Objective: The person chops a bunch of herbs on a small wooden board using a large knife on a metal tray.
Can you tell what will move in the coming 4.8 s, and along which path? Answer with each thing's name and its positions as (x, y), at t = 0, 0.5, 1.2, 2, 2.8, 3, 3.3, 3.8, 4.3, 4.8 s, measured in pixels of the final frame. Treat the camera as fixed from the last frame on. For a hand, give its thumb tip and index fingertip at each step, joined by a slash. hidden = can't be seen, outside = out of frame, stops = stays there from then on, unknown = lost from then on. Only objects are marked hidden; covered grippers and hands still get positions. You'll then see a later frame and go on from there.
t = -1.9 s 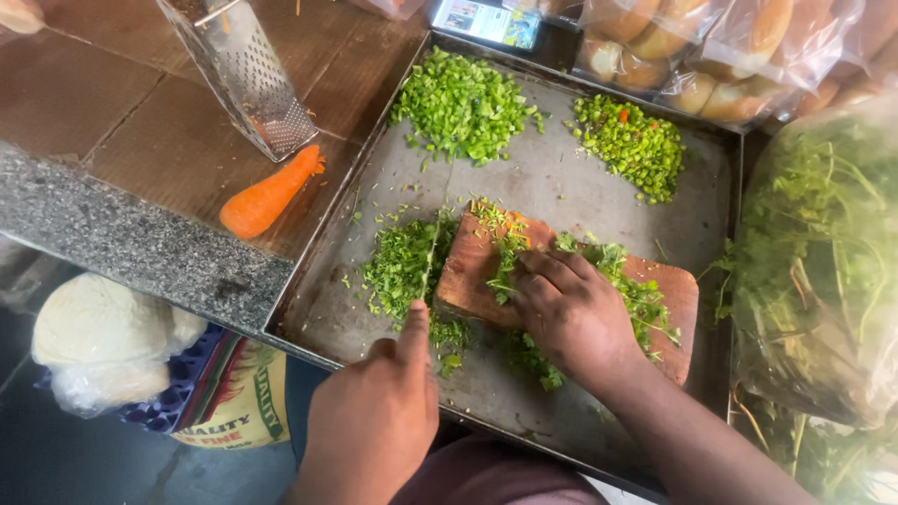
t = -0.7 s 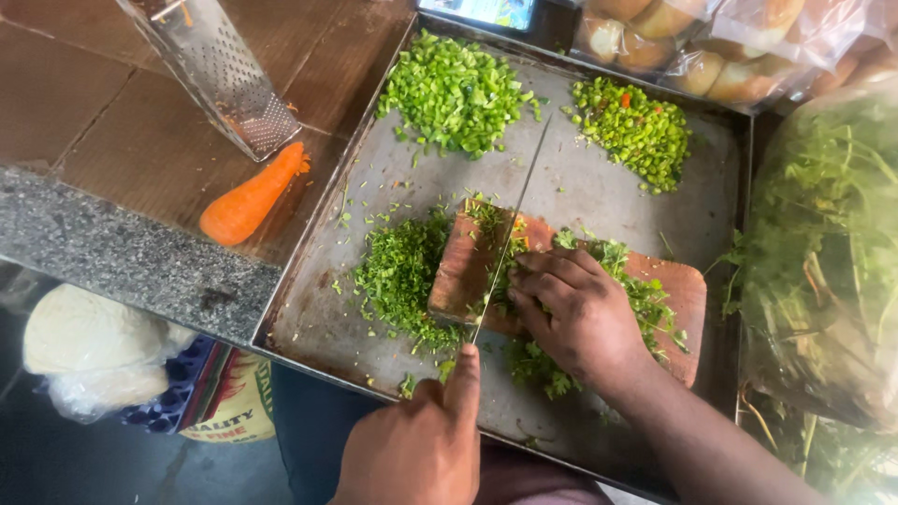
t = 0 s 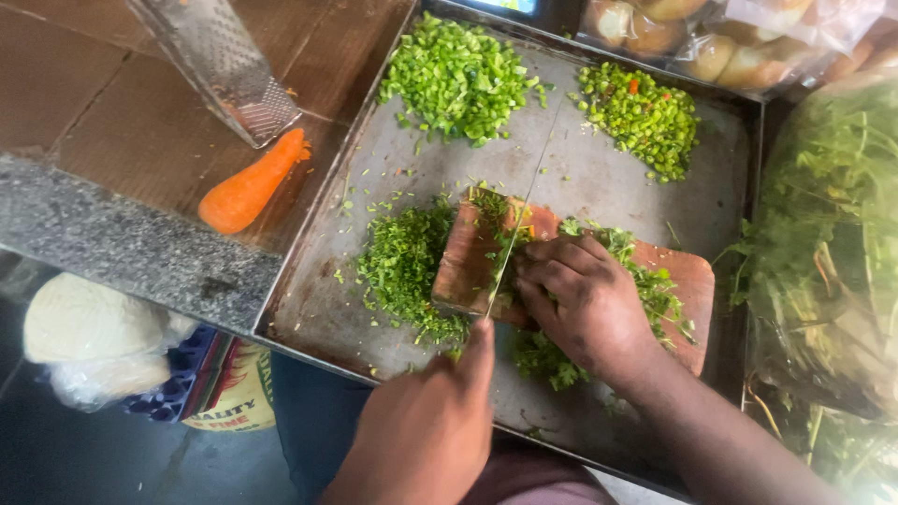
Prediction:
large knife: (521, 217) (530, 205) (528, 222) (524, 226) (511, 234) (527, 211) (530, 224) (531, 224) (452, 231) (484, 243)
bunch of green herbs: (592, 278) (590, 276) (595, 285) (594, 279) (594, 281) (597, 283) (598, 285) (597, 287) (590, 285) (573, 275)
left hand: (471, 399)/(472, 323) (479, 366)/(485, 295) (477, 404)/(478, 318) (463, 414)/(470, 332) (477, 392)/(474, 316) (477, 405)/(477, 317) (483, 412)/(484, 325) (480, 400)/(484, 324) (439, 373)/(430, 301) (467, 378)/(458, 300)
right hand: (527, 287)/(524, 270) (521, 302)/(526, 264) (530, 298)/(523, 275) (538, 301)/(521, 268) (530, 292)/(528, 275) (535, 294)/(529, 278) (534, 294)/(533, 282) (536, 300)/(528, 281) (533, 304)/(522, 272) (518, 300)/(502, 268)

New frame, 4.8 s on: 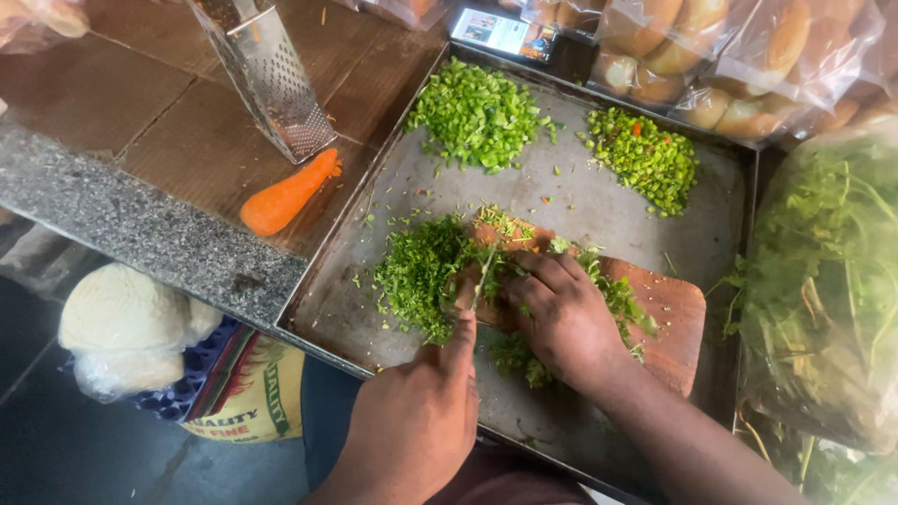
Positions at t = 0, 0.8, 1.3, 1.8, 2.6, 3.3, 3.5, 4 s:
large knife: (491, 255) (516, 234) (480, 258) (521, 231) (523, 206) (528, 223) (527, 222) (520, 238)
left hand: (469, 380)/(464, 307) (463, 411)/(469, 338) (464, 378)/(458, 309) (479, 383)/(480, 316) (486, 355)/(487, 296) (480, 401)/(482, 317) (479, 397)/(480, 326) (469, 418)/(474, 338)
right hand: (520, 313)/(507, 282) (522, 302)/(519, 286) (521, 305)/(515, 280) (524, 303)/(524, 288) stops

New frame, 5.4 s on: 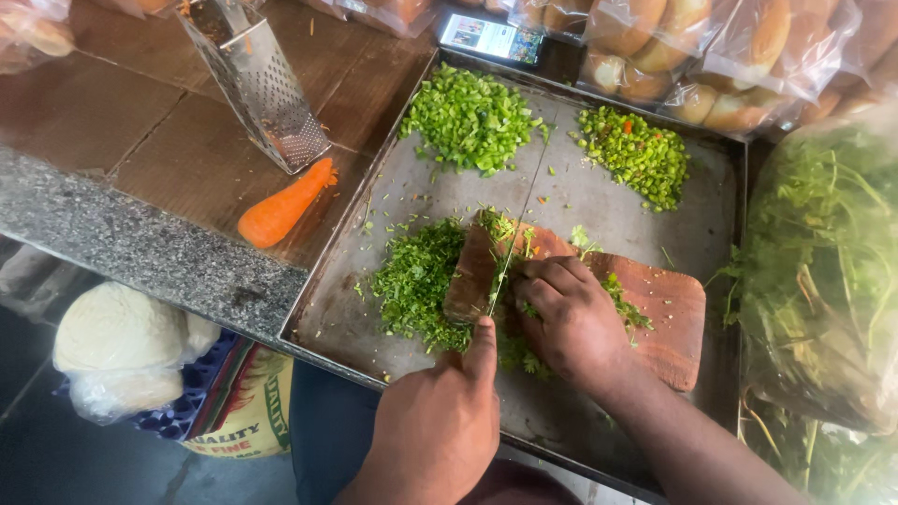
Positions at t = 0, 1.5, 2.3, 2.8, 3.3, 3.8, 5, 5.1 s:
large knife: (515, 231) (514, 253) (496, 255) (513, 249) (526, 236) (513, 239) (527, 231) (521, 237)
left hand: (485, 391)/(482, 317) (466, 420)/(469, 335) (454, 395)/(458, 320) (483, 391)/(480, 315) (472, 412)/(479, 336) (487, 359)/(486, 294) (485, 408)/(485, 335) (503, 354)/(497, 291)
right hand: (524, 313)/(520, 287) (526, 320)/(519, 291) (531, 326)/(515, 288) (527, 327)/(518, 290) (533, 325)/(524, 294) (538, 335)/(521, 285) (534, 313)/(526, 292) (540, 311)/(522, 291)

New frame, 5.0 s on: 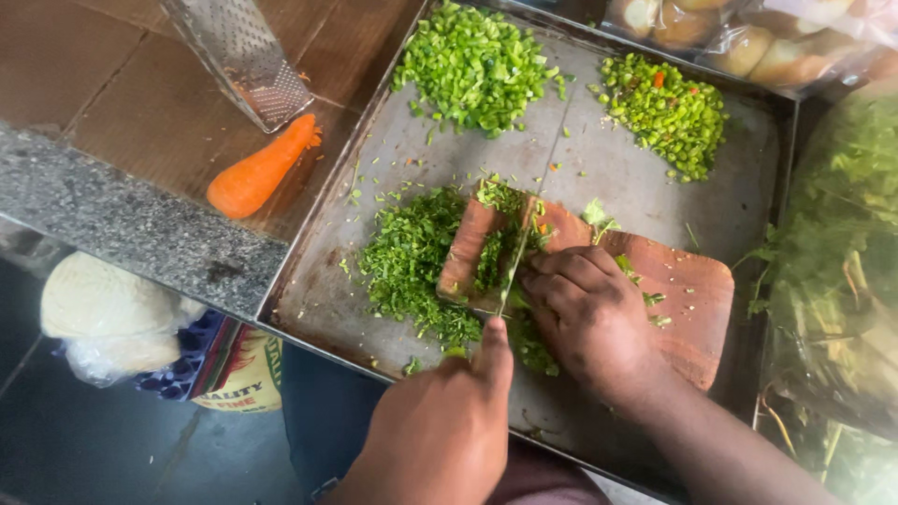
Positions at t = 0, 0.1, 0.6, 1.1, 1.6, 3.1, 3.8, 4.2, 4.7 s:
large knife: (535, 210) (527, 218) (529, 237) (534, 201) (539, 223) (496, 177) (532, 218) (522, 218) (535, 216)
left hand: (480, 403)/(483, 323) (501, 346)/(498, 277) (497, 391)/(493, 300) (507, 360)/(503, 289) (507, 394)/(495, 315) (470, 372)/(451, 298) (486, 407)/(487, 321) (495, 351)/(490, 283) (495, 395)/(489, 318)

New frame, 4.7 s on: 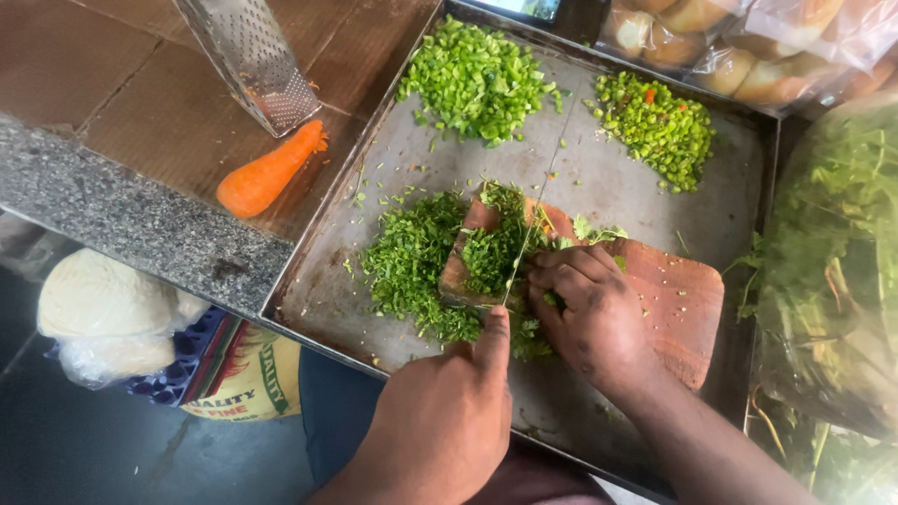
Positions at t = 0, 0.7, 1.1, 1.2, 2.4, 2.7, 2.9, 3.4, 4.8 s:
large knife: (535, 215) (546, 213) (549, 193) (544, 208) (525, 158) (538, 177) (560, 176) (556, 213) (551, 206)
left hand: (495, 389)/(489, 314) (501, 373)/(500, 299) (509, 338)/(512, 272) (510, 333)/(511, 268) (487, 347)/(476, 285) (494, 361)/(483, 296) (506, 367)/(498, 299) (494, 390)/(503, 310) (491, 383)/(497, 306)
right hand: (534, 294)/(538, 281) (542, 297)/(539, 276) (549, 292)/(537, 269) (558, 305)/(540, 273) (546, 313)/(537, 267) (553, 303)/(542, 270) (560, 305)/(546, 275) (561, 305)/(549, 281) (552, 298)/(543, 268)

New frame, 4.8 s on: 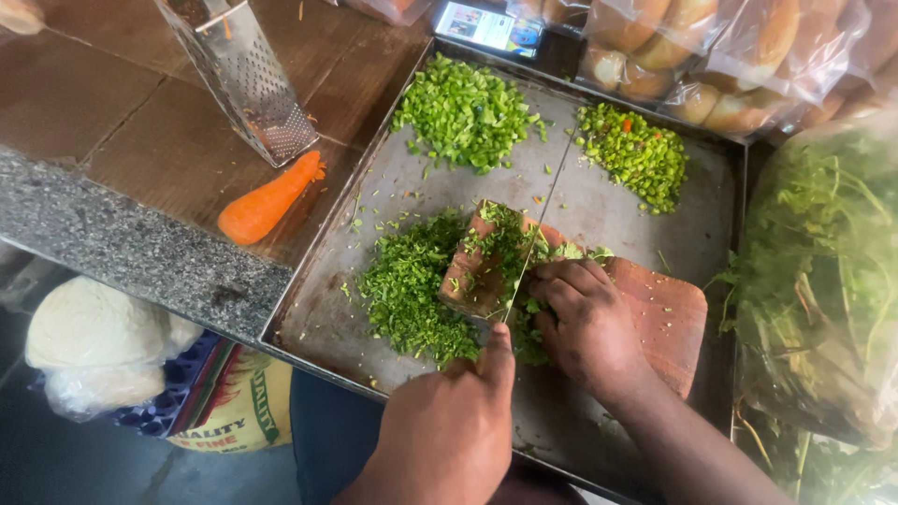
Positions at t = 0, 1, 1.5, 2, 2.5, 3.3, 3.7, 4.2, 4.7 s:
large knife: (539, 229) (537, 235) (538, 223) (538, 226) (539, 240) (503, 217) (541, 194) (539, 233) (538, 223)
left hand: (487, 401)/(491, 326) (498, 392)/(494, 318) (497, 387)/(500, 320) (501, 379)/(493, 314) (492, 407)/(492, 331) (482, 359)/(471, 297) (498, 381)/(489, 311) (495, 396)/(490, 325) (506, 348)/(502, 289)

